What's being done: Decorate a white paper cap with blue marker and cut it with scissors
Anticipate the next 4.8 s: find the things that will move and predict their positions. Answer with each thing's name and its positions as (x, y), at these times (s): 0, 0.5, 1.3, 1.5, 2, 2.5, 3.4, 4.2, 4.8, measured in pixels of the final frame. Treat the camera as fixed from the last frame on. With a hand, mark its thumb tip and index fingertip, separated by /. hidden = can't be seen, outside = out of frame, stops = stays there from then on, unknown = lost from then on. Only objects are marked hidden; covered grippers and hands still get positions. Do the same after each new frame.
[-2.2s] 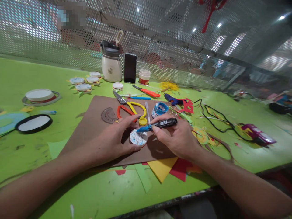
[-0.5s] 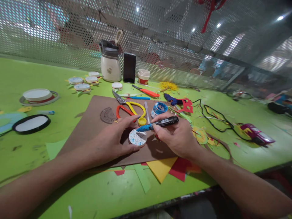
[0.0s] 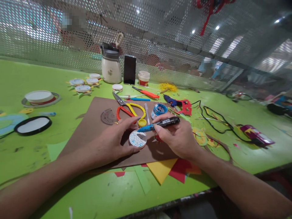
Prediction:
black marker with blue tip: (159, 125) (192, 95) (171, 103) (168, 105) (185, 97) (160, 120) (155, 123) (155, 124) (155, 129)
right hand: (154, 127)/(152, 126) (188, 91)/(188, 94) (168, 102)/(167, 104) (164, 106)/(164, 106) (183, 91)/(182, 97) (157, 117)/(156, 120) (152, 123)/(150, 124) (151, 126)/(149, 124) (150, 133)/(149, 127)

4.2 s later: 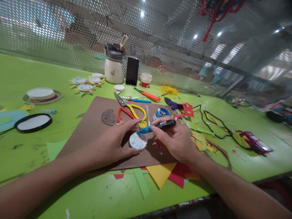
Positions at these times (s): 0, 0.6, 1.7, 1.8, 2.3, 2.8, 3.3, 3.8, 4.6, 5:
black marker with blue tip: (156, 127) (156, 132) (156, 132) (157, 131) (158, 129) (161, 130) (160, 133) (162, 131) (160, 130) (158, 131)
right hand: (152, 129)/(150, 126) (151, 135)/(150, 129) (151, 135)/(149, 130) (152, 134)/(151, 129) (154, 131)/(153, 128) (156, 132)/(155, 128) (155, 138)/(153, 133) (158, 133)/(155, 131) (155, 133)/(153, 129) (153, 134)/(151, 129)

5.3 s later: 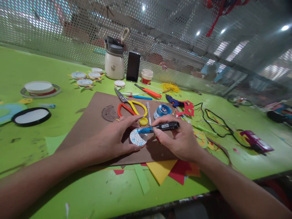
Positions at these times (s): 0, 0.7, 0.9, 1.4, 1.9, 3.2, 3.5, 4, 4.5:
left hand: (141, 146)/(143, 121) (141, 145)/(142, 120) (141, 145)/(143, 121) (141, 146)/(144, 121) (142, 146)/(144, 118) (143, 144)/(143, 114) (143, 144)/(144, 117) (143, 145)/(144, 120) (141, 145)/(143, 120)

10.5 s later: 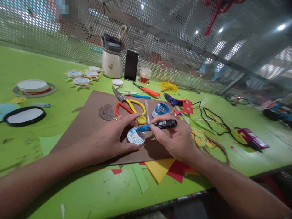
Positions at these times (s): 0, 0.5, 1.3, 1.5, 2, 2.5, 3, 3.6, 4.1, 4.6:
right hand: (151, 127)/(150, 125) (155, 124)/(154, 122) (154, 126)/(152, 124) (152, 127)/(151, 125) (152, 127)/(151, 124) (155, 123)/(154, 122) (152, 125)/(152, 123) stops

